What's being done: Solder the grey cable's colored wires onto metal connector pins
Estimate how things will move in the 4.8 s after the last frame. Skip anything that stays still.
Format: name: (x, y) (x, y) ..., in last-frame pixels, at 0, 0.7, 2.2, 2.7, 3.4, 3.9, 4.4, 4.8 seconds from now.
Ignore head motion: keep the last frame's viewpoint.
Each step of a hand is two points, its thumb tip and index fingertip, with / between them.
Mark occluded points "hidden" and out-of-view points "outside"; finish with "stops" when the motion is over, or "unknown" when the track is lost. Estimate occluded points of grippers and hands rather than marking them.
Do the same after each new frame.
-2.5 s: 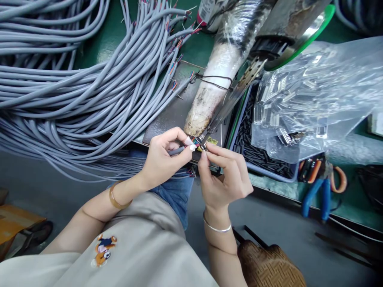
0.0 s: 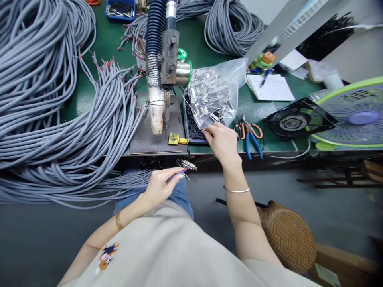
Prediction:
grey cable with metal connector: (176, 175) (159, 164) (158, 166) (161, 169) (162, 169) (160, 159) (157, 152) (156, 148)
thin solder wire: (193, 109) (190, 142) (184, 145) (182, 147) (181, 142) (183, 150) hidden hidden
small black sleeve: hidden (188, 156) (177, 159) (171, 166) hidden hidden hidden hidden
left hand: (182, 176)/(186, 172) (167, 159)/(168, 160) (167, 159)/(166, 161) (168, 168)/(172, 160) (170, 166)/(171, 168) (169, 157)/(166, 159) (164, 148)/(162, 151) (163, 144)/(161, 146)
right hand: (204, 131)/(204, 133) (194, 156)/(193, 155) (179, 159)/(178, 161) (174, 165)/(173, 168) (177, 156)/(173, 152) (198, 149)/(200, 145) (173, 147)/(176, 151) (171, 144)/(173, 147)

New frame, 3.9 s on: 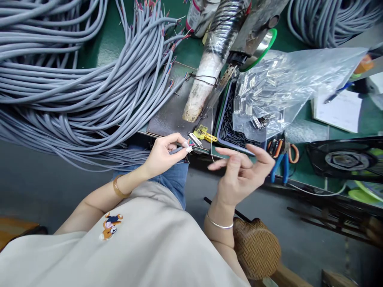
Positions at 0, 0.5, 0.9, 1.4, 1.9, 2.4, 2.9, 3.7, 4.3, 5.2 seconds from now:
grey cable with metal connector: (179, 149) (177, 139) (178, 134) (178, 135) (178, 134) (178, 137) (177, 141) (178, 135) (178, 133) (181, 141)
thin solder wire: (211, 147) hidden hidden hidden hidden hidden (224, 135) hidden hidden hidden
left hand: (190, 149)/(185, 151) (187, 137)/(183, 139) (188, 132)/(185, 135) (188, 134)/(185, 136) (189, 133)/(185, 136) (187, 136)/(186, 136) (187, 138)/(187, 141) (187, 133)/(188, 133) (189, 131)/(187, 132) (194, 142)/(187, 143)
right hand: (233, 154)/(238, 149) (198, 140)/(200, 145) (199, 136)/(199, 140) (198, 135)/(200, 139) (198, 135)/(199, 140) (198, 137)/(199, 142) (217, 146)/(218, 149) (199, 137)/(198, 141) (198, 136)/(197, 139) (200, 148)/(202, 149)

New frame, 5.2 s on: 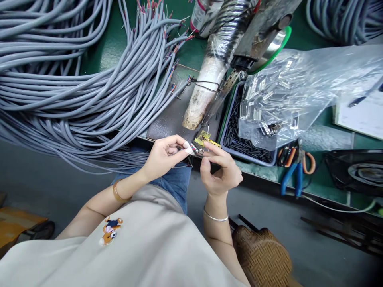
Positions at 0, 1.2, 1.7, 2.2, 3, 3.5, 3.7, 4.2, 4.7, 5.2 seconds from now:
grey cable with metal connector: (181, 148) (173, 168) (172, 172) (167, 186) hidden hidden hidden hidden hidden hidden
grey cable with colored wire ends: hidden hidden hidden hidden (125, 105) (207, 170) (199, 162) (188, 159) stops
thin solder wire: hidden (207, 142) (206, 148) (221, 153) (253, 164) (234, 152) (220, 146) (209, 143) stops
left hand: (194, 151)/(188, 151) (186, 173)/(182, 168) (184, 177)/(182, 174) (176, 193)/(181, 193) (130, 116)/(128, 100) (206, 182)/(211, 169) (203, 169)/(204, 161) (192, 164)/(190, 159) (186, 160)/(190, 160) (186, 162)/(188, 160)
right hand: (201, 157)/(203, 159) (192, 158)/(198, 164) (197, 162)/(199, 165) unknown

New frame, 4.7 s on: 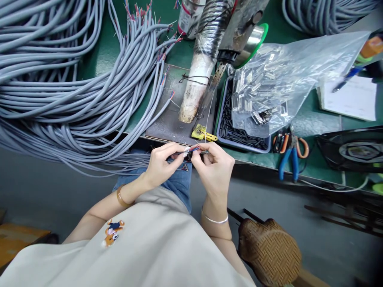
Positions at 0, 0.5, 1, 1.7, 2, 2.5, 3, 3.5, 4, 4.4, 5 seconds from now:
left hand: (185, 154)/(190, 153) (186, 156)/(188, 153) (188, 154)/(184, 151) (187, 154)/(184, 151) (188, 154)/(184, 152) (187, 151)/(183, 149) (186, 153)/(183, 150) (186, 155)/(188, 153) (187, 155)/(187, 154) (187, 150)/(180, 148) (187, 150)/(180, 148)
right hand: (197, 152)/(192, 152) (196, 151)/(192, 152) (192, 149)/(190, 149) (191, 149)/(191, 153) (192, 150)/(192, 153) (190, 148)/(190, 150) (191, 149)/(191, 152) (192, 151)/(192, 153) (192, 152)/(192, 155) (207, 146)/(206, 141) (196, 153)/(192, 154)

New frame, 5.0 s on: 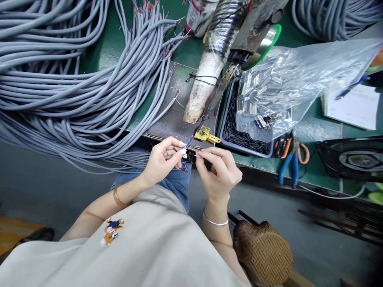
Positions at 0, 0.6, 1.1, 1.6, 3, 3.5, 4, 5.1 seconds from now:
grey cable with colored wire ends: (185, 149) (189, 154) (191, 156) (190, 153) (192, 160) stops
thin solder wire: (214, 139) (207, 139) (208, 140) (202, 137) (208, 142) stops
left hand: (190, 152)/(182, 149) (192, 157)/(190, 155) (190, 158)/(195, 159) (190, 157)/(190, 155) (193, 164)/(195, 164) (191, 160)/(194, 160) (191, 161)/(198, 162) (192, 164)/(195, 165)
right hand: (199, 155)/(195, 155) (195, 154)/(193, 154) (198, 155)/(197, 157) (196, 152)/(197, 155) (199, 159)/(201, 162) stops

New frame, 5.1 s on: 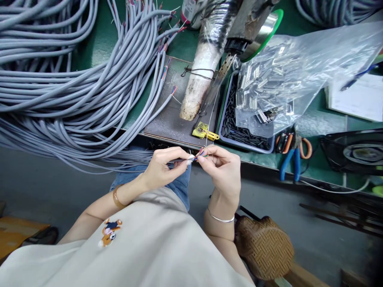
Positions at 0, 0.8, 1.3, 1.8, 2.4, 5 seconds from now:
grey cable with colored wire ends: (191, 158) (190, 155) (188, 156) (189, 160) (183, 152) (181, 146)
left hand: (190, 162)/(193, 164) (198, 158)/(192, 156) (193, 157)/(188, 160) (196, 162)/(189, 165) (193, 152)/(182, 155) (188, 148)/(177, 150)
right hand: (196, 156)/(197, 158) (197, 151)/(195, 155) (215, 147)/(210, 157) (196, 152)/(197, 168) (196, 158)/(192, 147) (282, 145)/(294, 160)

